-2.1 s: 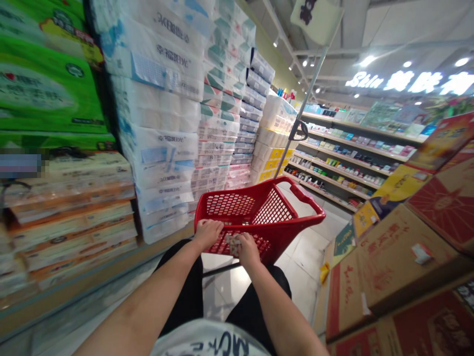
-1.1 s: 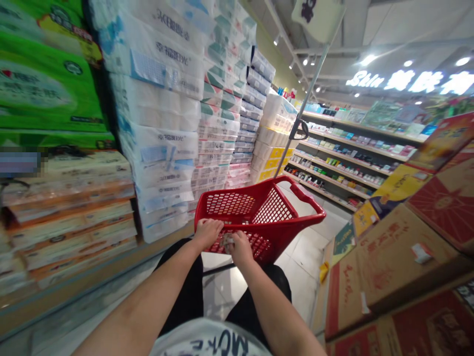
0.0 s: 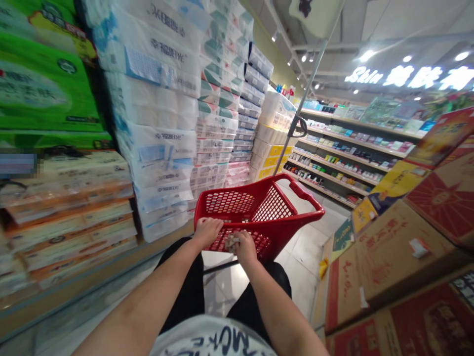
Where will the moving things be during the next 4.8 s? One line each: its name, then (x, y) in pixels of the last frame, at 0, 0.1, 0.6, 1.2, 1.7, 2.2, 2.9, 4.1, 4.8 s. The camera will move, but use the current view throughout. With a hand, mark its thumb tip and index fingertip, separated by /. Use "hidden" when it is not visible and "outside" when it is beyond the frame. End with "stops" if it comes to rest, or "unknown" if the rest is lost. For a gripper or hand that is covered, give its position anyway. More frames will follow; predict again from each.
crumpled whitish cleaning rag: (232, 242) (231, 237) (240, 234) (252, 242) (263, 248) (265, 242) (259, 249) (244, 252) (241, 242)
right hand: (238, 242)/(232, 234) (238, 239)/(233, 232) (249, 236)/(245, 230) (260, 240)/(259, 235) (270, 248)/(271, 243) (272, 240)/(273, 237) (263, 248)/(266, 243) (247, 246)/(246, 239) (243, 242)/(241, 234)

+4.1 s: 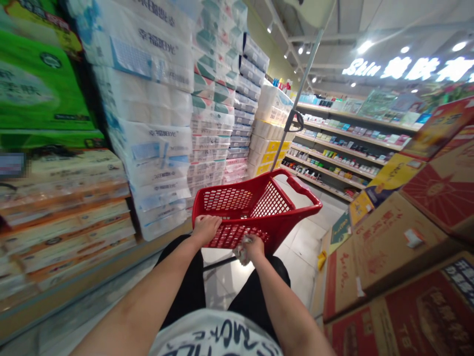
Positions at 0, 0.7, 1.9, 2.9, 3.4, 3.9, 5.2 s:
red plastic shopping cart: (247, 209) (248, 209) (248, 209) (247, 210) (247, 211) (248, 210) (236, 216)
crumpled whitish cleaning rag: (243, 248) (240, 238) (227, 234) (250, 231) (236, 231) (259, 216) (257, 221)
left hand: (220, 221)/(220, 226) (219, 221)/(220, 225) (220, 221)/(220, 226) (219, 222)/(221, 227) (220, 222)/(220, 227) (220, 222)/(221, 227) (242, 239)/(243, 243)
right hand: (246, 242)/(245, 235) (242, 238)/(239, 231) (231, 239)/(225, 228) (258, 228)/(258, 224) (242, 229)/(239, 222) (265, 215)/(264, 211) (263, 218)/(258, 218)

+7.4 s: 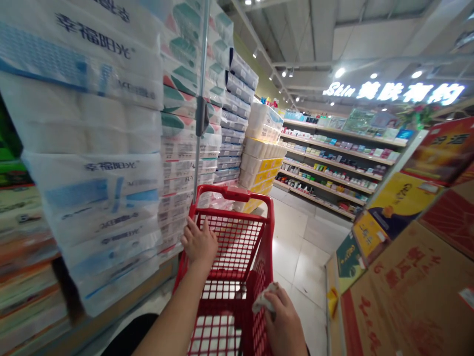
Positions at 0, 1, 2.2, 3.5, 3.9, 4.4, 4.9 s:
red plastic shopping cart: (228, 279) (224, 264) (228, 267) stops
crumpled whitish cleaning rag: (265, 299) (249, 211) (256, 212) (248, 213) (247, 213) (248, 205) (247, 212)
left hand: (210, 229)/(205, 219) (214, 230)/(211, 221) (217, 222)/(214, 208) stops
right hand: (269, 308)/(261, 294) (243, 219)/(246, 209) (251, 215)/(256, 207) (250, 217)/(249, 209) (248, 218)/(245, 210) (253, 214)/(250, 204) (246, 215)/(245, 208)

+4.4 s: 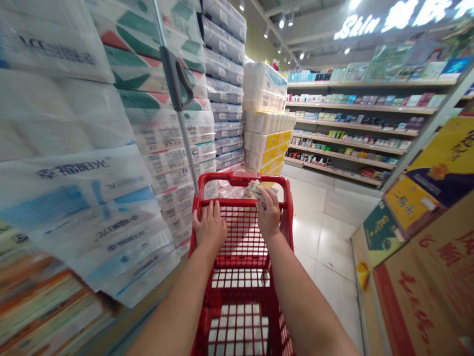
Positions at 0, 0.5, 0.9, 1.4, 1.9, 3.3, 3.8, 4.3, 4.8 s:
crumpled whitish cleaning rag: (255, 190) (256, 198) (260, 196) (256, 198) (252, 197) (261, 201) (240, 197) (240, 201) (224, 198)
left hand: (223, 218)/(217, 202) (223, 218)/(217, 201) (223, 218)/(217, 202) (223, 218)/(217, 201) (223, 218)/(217, 201) (223, 218)/(217, 202) (238, 222)/(240, 202) (238, 222)/(240, 205) (231, 213)/(227, 199)
right hand: (263, 200)/(258, 189) (255, 202)/(253, 194) (260, 203)/(257, 195) (255, 204)/(253, 193) (254, 208)/(249, 196) (261, 202)/(262, 194) (244, 208)/(240, 195) (252, 208)/(248, 199) (245, 216)/(237, 200)

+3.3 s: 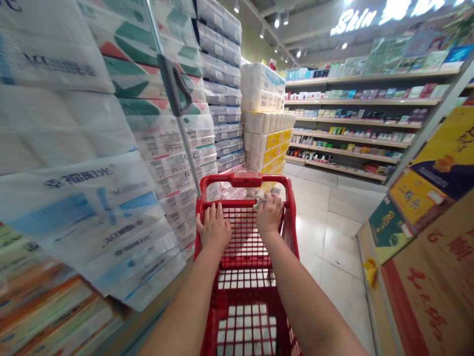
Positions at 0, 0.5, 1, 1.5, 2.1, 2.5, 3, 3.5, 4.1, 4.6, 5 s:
crumpled whitish cleaning rag: (263, 202) (242, 199) (242, 202) (226, 200) (222, 200) (223, 202) (226, 198) (219, 198) (221, 199) (224, 197) (227, 197)
left hand: (226, 219)/(220, 204) (241, 223)/(242, 203) (241, 223)/(243, 206) (234, 214)/(230, 200) (236, 213)/(228, 200) (238, 214)/(232, 200) (236, 212)/(231, 200) (231, 213)/(224, 201) (234, 214)/(231, 200) (239, 214)/(234, 201) (238, 214)/(233, 201)
right hand: (263, 202)/(264, 194) (247, 209)/(242, 196) (254, 209)/(251, 200) (248, 216)/(239, 201) (248, 213)/(244, 202) (247, 213)/(244, 202) (248, 211)/(244, 202) (246, 211)/(239, 202) (247, 216)/(242, 201) stops

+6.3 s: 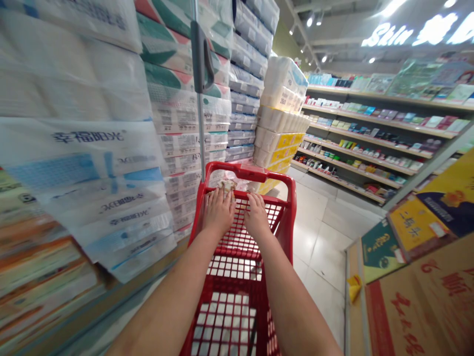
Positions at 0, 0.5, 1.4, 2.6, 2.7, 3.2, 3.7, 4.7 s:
crumpled whitish cleaning rag: (227, 186) (236, 188) (230, 187) (225, 185) (227, 185) (227, 186) (239, 186) (231, 187)

